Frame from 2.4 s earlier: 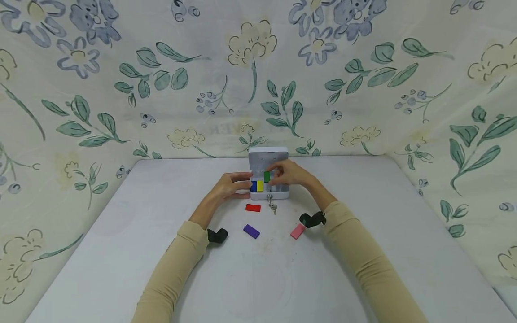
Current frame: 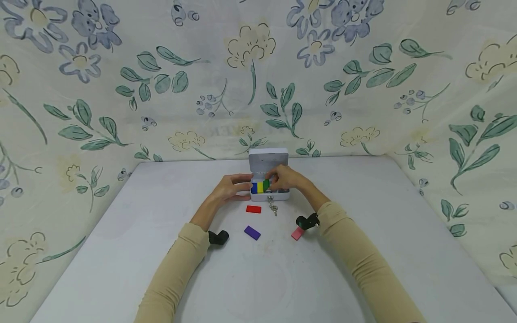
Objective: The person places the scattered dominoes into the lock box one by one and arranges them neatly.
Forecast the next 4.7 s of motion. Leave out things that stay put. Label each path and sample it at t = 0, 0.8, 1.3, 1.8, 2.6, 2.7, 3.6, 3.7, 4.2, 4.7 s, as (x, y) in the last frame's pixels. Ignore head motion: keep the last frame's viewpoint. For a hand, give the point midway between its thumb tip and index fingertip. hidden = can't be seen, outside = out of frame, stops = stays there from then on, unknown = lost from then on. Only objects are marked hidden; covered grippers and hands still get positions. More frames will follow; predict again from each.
right hand: (263, 185) (262, 186) (262, 186) (262, 186) (267, 184) (269, 185) (278, 205) (280, 208) (289, 218) (293, 225)

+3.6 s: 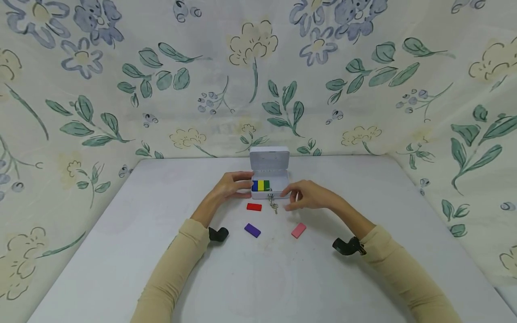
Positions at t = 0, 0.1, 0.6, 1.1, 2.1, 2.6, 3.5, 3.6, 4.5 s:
right hand: (279, 204) (281, 206) (289, 217) (293, 223) (293, 223) (292, 224) (293, 228) stops

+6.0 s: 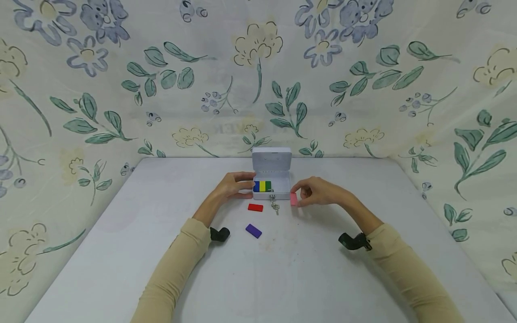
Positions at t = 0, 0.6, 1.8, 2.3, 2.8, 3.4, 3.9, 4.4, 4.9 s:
pink domino: (293, 199) (288, 188) (279, 181) (276, 181) (275, 183) stops
right hand: (289, 200) (283, 189) (274, 182) (271, 182) (270, 183) stops

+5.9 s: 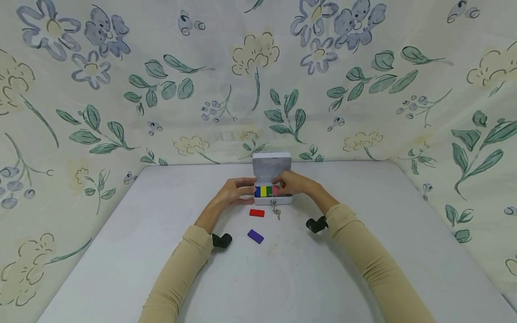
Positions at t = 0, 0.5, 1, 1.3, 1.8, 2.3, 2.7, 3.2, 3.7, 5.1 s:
right hand: (269, 190) (270, 186) (271, 185) (271, 187) (267, 199) (262, 216) (257, 225) (253, 232) stops

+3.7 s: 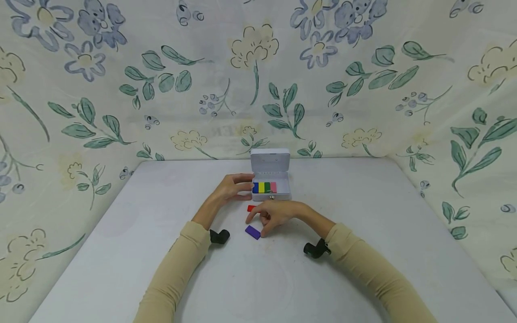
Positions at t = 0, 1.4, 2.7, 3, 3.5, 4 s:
purple domino: (253, 232) (252, 232) (261, 207) (263, 202) (267, 198) (271, 193)
right hand: (249, 230) (249, 231) (258, 208) (261, 204) (265, 198) (268, 194)

